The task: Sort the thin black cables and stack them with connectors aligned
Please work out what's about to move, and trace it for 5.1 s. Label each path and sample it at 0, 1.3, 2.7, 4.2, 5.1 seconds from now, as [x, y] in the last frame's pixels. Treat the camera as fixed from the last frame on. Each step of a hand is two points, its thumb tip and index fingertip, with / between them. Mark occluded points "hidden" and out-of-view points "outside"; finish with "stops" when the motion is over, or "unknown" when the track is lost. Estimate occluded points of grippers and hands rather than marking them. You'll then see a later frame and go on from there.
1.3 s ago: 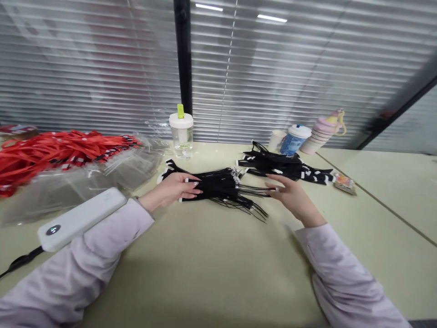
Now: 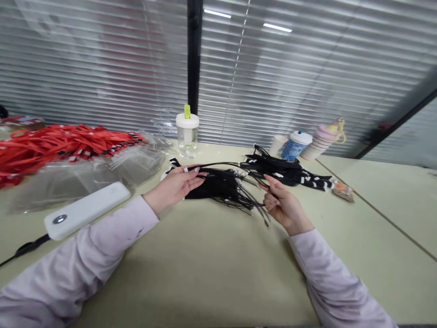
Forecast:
bunch of thin black cables with white connectors: [232, 170] [249, 216] [232, 228] [233, 238] [233, 237]
left hand: [199, 173]/[201, 168] [216, 213]/[216, 211] [208, 195]/[210, 210] [207, 211]/[214, 223] [209, 206]/[214, 221]
right hand: [270, 186]/[266, 178] [286, 161]/[278, 169] [254, 200]/[265, 196] [218, 229]/[232, 240] [219, 230]/[222, 238]

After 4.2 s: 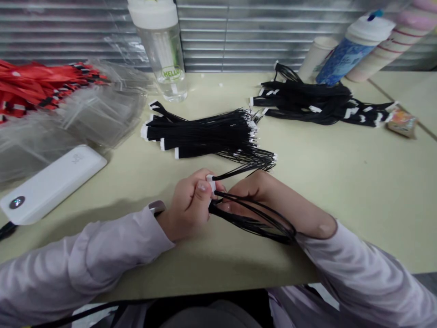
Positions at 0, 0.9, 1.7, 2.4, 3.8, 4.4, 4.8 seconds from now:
bunch of thin black cables with white connectors: [249, 215] [249, 211] [247, 202] [242, 205] [240, 212] [246, 201] [245, 205]
left hand: [207, 182]/[221, 192] [209, 172]/[219, 188] [207, 157]/[215, 175] [208, 160]/[215, 180] [219, 166]/[218, 189] [207, 155]/[214, 173] [208, 155]/[215, 175]
right hand: [227, 207]/[248, 215] [228, 203]/[233, 211] [242, 188]/[246, 192] [244, 172]/[240, 175] [239, 178]/[231, 181] [251, 180]/[281, 182] [232, 193]/[234, 204]

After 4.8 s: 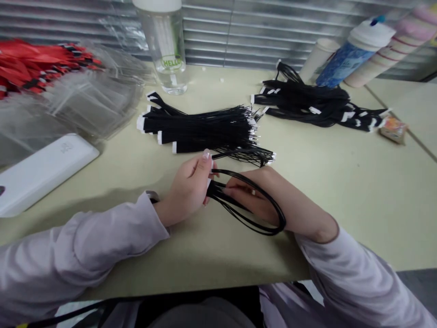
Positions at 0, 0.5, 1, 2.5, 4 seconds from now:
left hand: [209, 151]/[214, 171] [209, 150]/[215, 171] [209, 150]/[215, 170] [209, 151]/[215, 170] [215, 158]/[217, 178]
right hand: [231, 190]/[233, 202] [250, 191]/[266, 202] [242, 193]/[252, 201] [244, 185]/[253, 194] [249, 177]/[250, 187]

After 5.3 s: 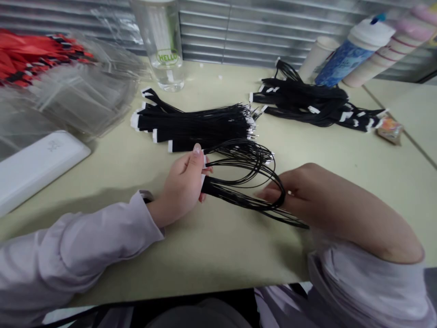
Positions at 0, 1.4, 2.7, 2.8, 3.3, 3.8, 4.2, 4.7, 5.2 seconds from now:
bunch of thin black cables with white connectors: [240, 187] [242, 193] [235, 202] [235, 204] [240, 189] [241, 192] [241, 192] [243, 186] [243, 196]
left hand: [199, 145]/[207, 165] [210, 156]/[211, 174] [211, 160]/[213, 180] [213, 161]/[213, 183] [202, 149]/[208, 167] [203, 149]/[209, 168] [203, 149]/[210, 168] [204, 147]/[210, 169] [210, 154]/[213, 173]
right hand: [258, 190]/[284, 205] [333, 130]/[327, 95] [243, 170]/[239, 174] [238, 174]/[235, 176] [251, 192]/[280, 191] [222, 188]/[226, 196] [225, 188]/[224, 195] [284, 153]/[289, 154] [282, 149]/[296, 100]

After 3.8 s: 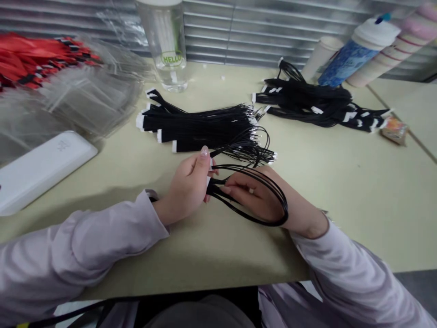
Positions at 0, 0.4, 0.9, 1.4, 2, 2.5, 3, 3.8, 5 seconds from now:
left hand: [207, 150]/[212, 167] [207, 149]/[213, 168] [208, 147]/[213, 169] [213, 154]/[216, 173] [216, 157]/[218, 176] [216, 157]/[217, 177] [216, 159]/[217, 180] [203, 144]/[210, 163] [205, 156]/[211, 172]
right hand: [225, 188]/[229, 195] [228, 187]/[227, 194] [287, 153]/[292, 155] [285, 149]/[299, 102] [252, 177]/[252, 182] [255, 173]/[249, 177] [254, 174]/[246, 176] [253, 182]/[276, 186] [227, 196]/[230, 207]

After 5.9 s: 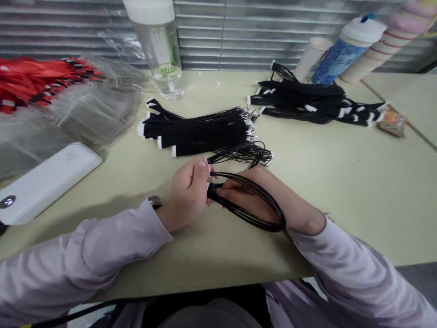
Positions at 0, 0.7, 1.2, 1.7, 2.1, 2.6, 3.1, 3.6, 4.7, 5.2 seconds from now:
bunch of thin black cables with white connectors: [244, 199] [244, 188] [241, 201] [239, 204] [240, 206] [241, 186] [241, 193] [243, 186] [239, 197] [237, 197]
left hand: [204, 159]/[212, 174] [208, 153]/[211, 170] [211, 160]/[213, 176] [215, 161]/[213, 180] [215, 161]/[213, 182] [200, 147]/[209, 167] [203, 149]/[210, 167] [205, 150]/[211, 168] [210, 158]/[212, 177] [211, 159]/[214, 177]
right hand: [227, 190]/[233, 205] [344, 124]/[334, 102] [244, 170]/[241, 175] [237, 173]/[232, 176] [235, 174]/[231, 178] [249, 194]/[274, 199] [226, 187]/[233, 198] [276, 156]/[271, 155] [236, 170]/[238, 177] [236, 166]/[239, 175]

